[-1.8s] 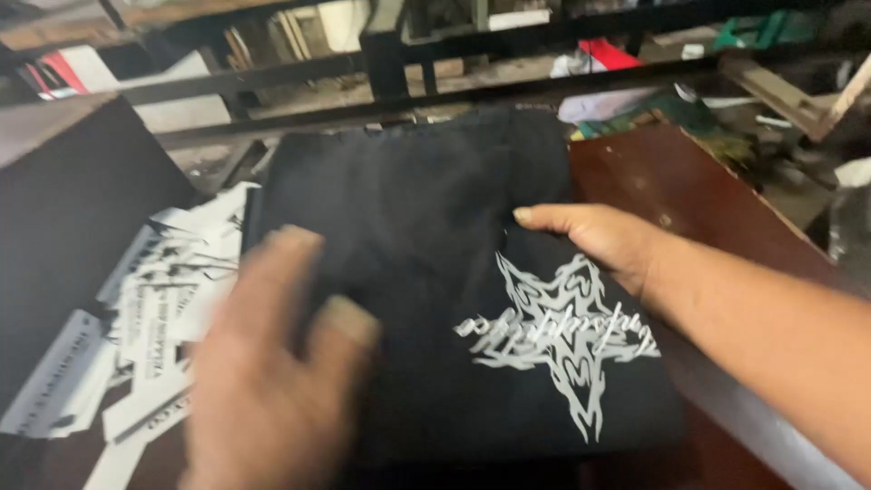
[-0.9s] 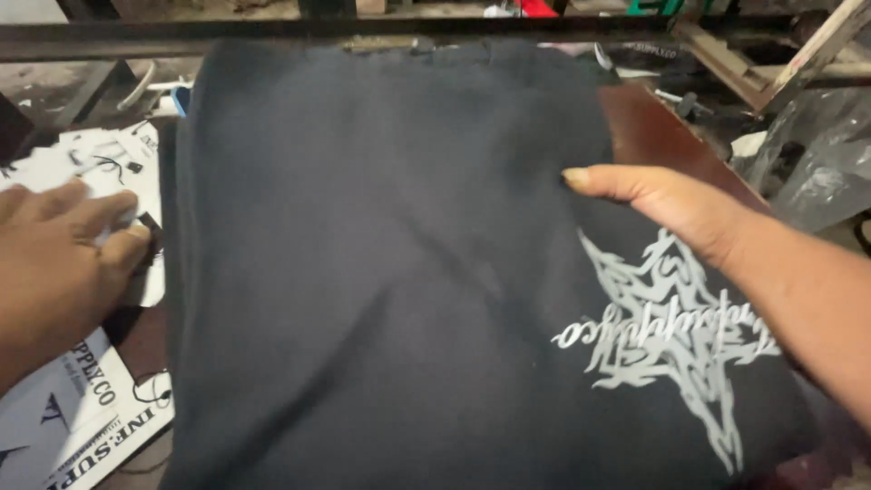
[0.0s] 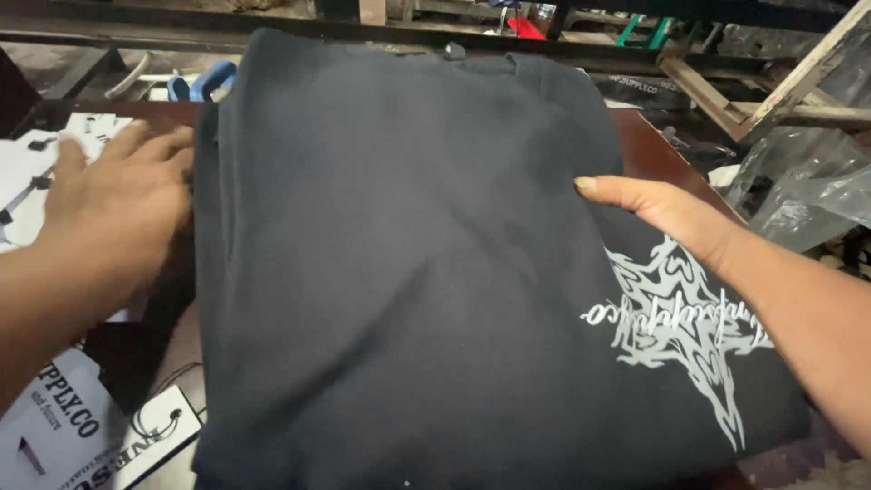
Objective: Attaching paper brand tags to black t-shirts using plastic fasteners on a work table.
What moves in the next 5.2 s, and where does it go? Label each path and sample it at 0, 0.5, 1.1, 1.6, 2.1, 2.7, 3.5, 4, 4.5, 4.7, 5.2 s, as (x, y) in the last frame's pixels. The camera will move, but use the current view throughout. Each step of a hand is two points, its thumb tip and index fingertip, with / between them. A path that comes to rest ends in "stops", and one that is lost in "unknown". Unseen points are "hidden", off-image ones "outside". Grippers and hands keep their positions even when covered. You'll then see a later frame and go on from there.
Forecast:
stack of folded black t-shirts: (449, 272) (470, 276) (445, 276) (436, 273) (434, 271) (420, 291) stops
pile of white paper brand tags: (75, 279) (83, 288) (27, 310) (11, 324) outside outside stops
left hand: (209, 218)/(202, 180) (230, 224)/(235, 183) (186, 274)/(200, 229) (150, 232)/(135, 216) (22, 148)/(99, 133) (370, 189)/(313, 133) (329, 264)/(272, 204) (269, 285)/(234, 224) (447, 163)/(379, 64) (454, 198)/(396, 126) (450, 209)/(392, 135)
right hand: (565, 248)/(545, 252) (565, 181)/(538, 196) (537, 192)/(527, 202) (525, 195)/(526, 202) (527, 194)/(530, 185) (425, 141)/(440, 88) (431, 167)/(438, 109) (434, 184)/(439, 117) (439, 177)/(437, 136) (453, 179)/(437, 116) (439, 123)/(440, 113)

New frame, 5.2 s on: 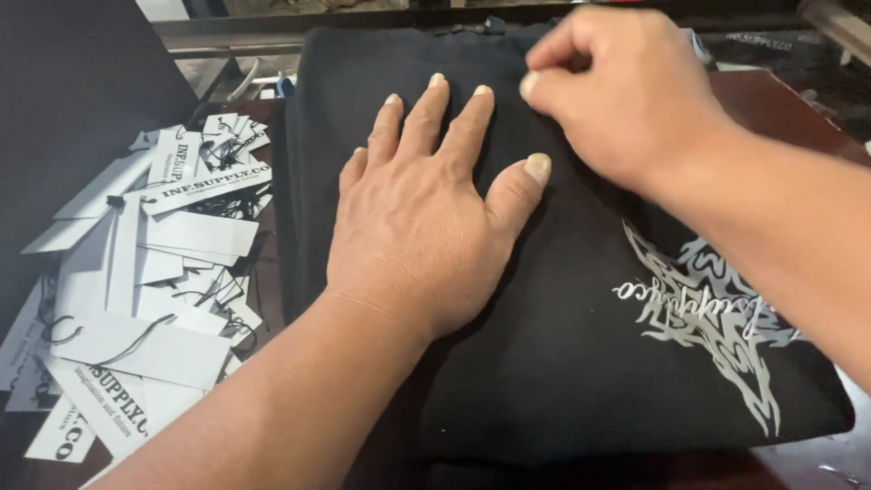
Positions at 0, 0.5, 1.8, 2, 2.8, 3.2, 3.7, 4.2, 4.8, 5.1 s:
white paper tag with black string: hidden hidden hidden hidden hidden (150, 168) (158, 172) (160, 178) (195, 150) (184, 142)
left hand: (539, 162)/(483, 95) (541, 158)/(488, 96) (128, 192)/(101, 168) (127, 210)/(119, 216) (118, 213)/(118, 218) (111, 226)/(117, 217) (110, 246)/(141, 229) (117, 246)/(141, 203) (211, 153)/(174, 199) (194, 153)/(178, 176)
right hand: (529, 84)/(529, 75) (505, 36)/(525, 49) (477, 77)/(477, 43) (478, 78)/(477, 45) (477, 77)/(477, 44) (477, 75)/(476, 43) (477, 75)/(477, 44) (476, 75)/(478, 44) (478, 78)/(477, 44) (481, 73)/(481, 38)

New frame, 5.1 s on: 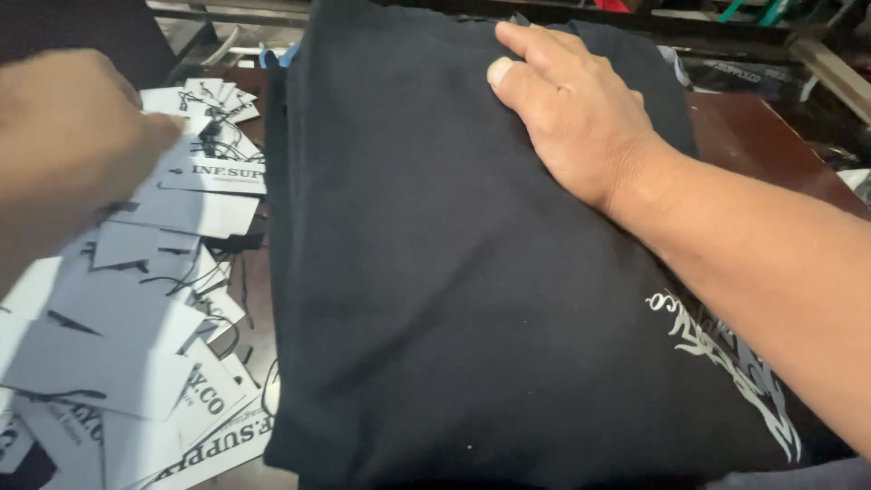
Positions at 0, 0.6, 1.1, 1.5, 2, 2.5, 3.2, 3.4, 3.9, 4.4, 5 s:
white paper tag with black string: (158, 112) (114, 158) outside outside outside (462, 109) (330, 101) (330, 93) (329, 71) (317, 111) (315, 145)
left hand: (169, 125)/(147, 149) (30, 162)/(88, 134) outside/(28, 8) outside outside (422, 63)/(434, 53) (260, 111)/(293, 97) (413, 6)/(386, 6) (489, 31)/(498, 22) (493, 69)/(476, 74) (505, 87)/(501, 95)
right hand: (502, 69)/(497, 33) (498, 71)/(493, 38) (229, 142)/(214, 8) (126, 105)/(132, 92) (283, 46)/(288, 65) (598, 99)/(592, 112) (542, 62)/(536, 79) (489, 56)/(482, 50) (488, 25)/(512, 23) (498, 29)/(521, 42) (512, 64)/(522, 77)

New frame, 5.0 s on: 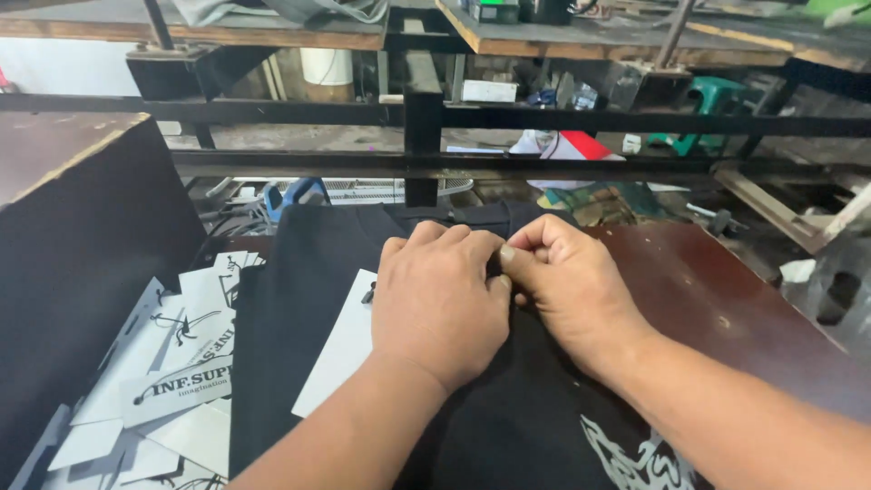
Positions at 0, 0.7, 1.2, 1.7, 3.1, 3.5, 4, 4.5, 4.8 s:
white paper tag with black string: (340, 343) (344, 340) (340, 399) (335, 407) (314, 433) (307, 437) (320, 408) (314, 348) (310, 342)
left hand: (497, 276)/(493, 277) (497, 266)/(484, 278) (509, 309)/(505, 317) (520, 312)/(500, 316) (440, 251)/(431, 296) (441, 280)/(426, 248) (487, 289)/(487, 312) (438, 218)/(438, 226) (428, 229)/(436, 230)
right hand: (499, 252)/(509, 263) (486, 233)/(507, 243) (517, 282)/(527, 292) (500, 263)/(519, 259) (507, 262)/(504, 263) (505, 275)/(499, 265) (505, 264)/(501, 233) (473, 255)/(473, 257) (472, 238)/(468, 240)

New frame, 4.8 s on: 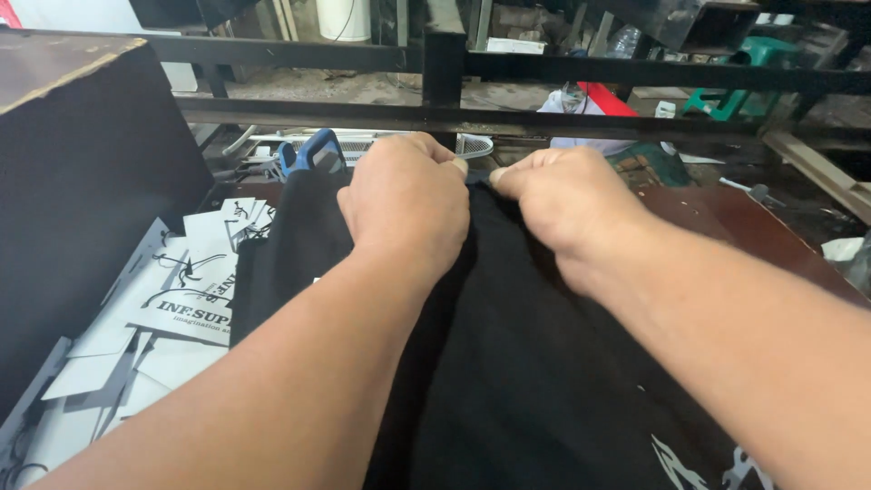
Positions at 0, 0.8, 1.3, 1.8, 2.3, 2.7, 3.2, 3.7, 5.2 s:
left hand: (448, 168)/(456, 171) (458, 188)/(464, 197) (464, 176)/(471, 187) (462, 169)/(470, 181) (458, 173)/(461, 180) (453, 174)/(448, 186) (455, 180)/(463, 185) (455, 183)/(465, 187) (460, 173)/(464, 176)
right hand: (496, 180)/(491, 184) (486, 190)/(493, 191) (493, 194)/(490, 181) (493, 188)/(480, 189) (501, 178)/(484, 182) (507, 186)/(489, 182) (503, 191)/(490, 186) (518, 191)/(502, 183) (508, 190)/(496, 196)

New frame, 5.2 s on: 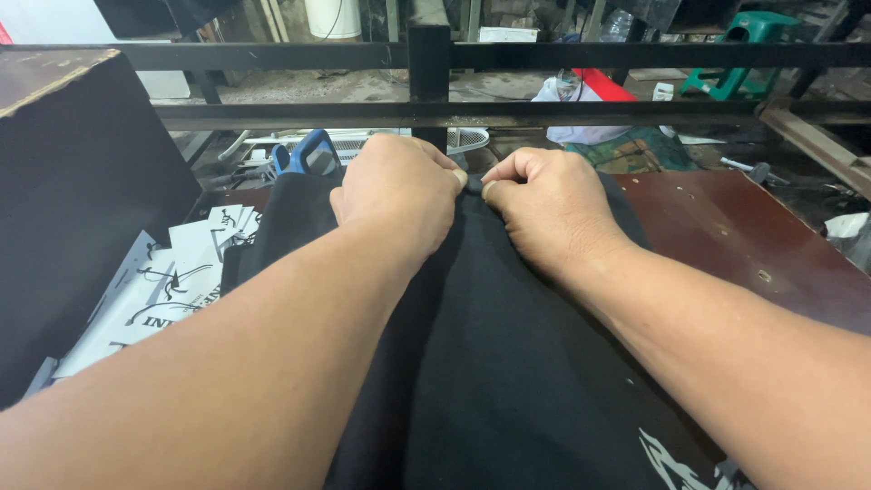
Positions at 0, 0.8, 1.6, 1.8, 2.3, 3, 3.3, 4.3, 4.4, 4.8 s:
left hand: (445, 171)/(450, 173) (444, 165)/(449, 176) (442, 165)/(443, 189) (451, 164)/(455, 185) (450, 171)/(457, 187) (429, 175)/(438, 186) (418, 186)/(419, 187) (441, 181)/(446, 182) (439, 176)/(443, 178) (440, 165)/(439, 179)
right hand: (494, 185)/(483, 191) (509, 184)/(491, 181) (488, 192)/(482, 185) (486, 192)/(481, 187) (487, 184)/(479, 189) (508, 192)/(489, 186) (502, 192)/(487, 185) (512, 187)/(494, 182) (513, 190)/(492, 186) (493, 191)/(479, 190)

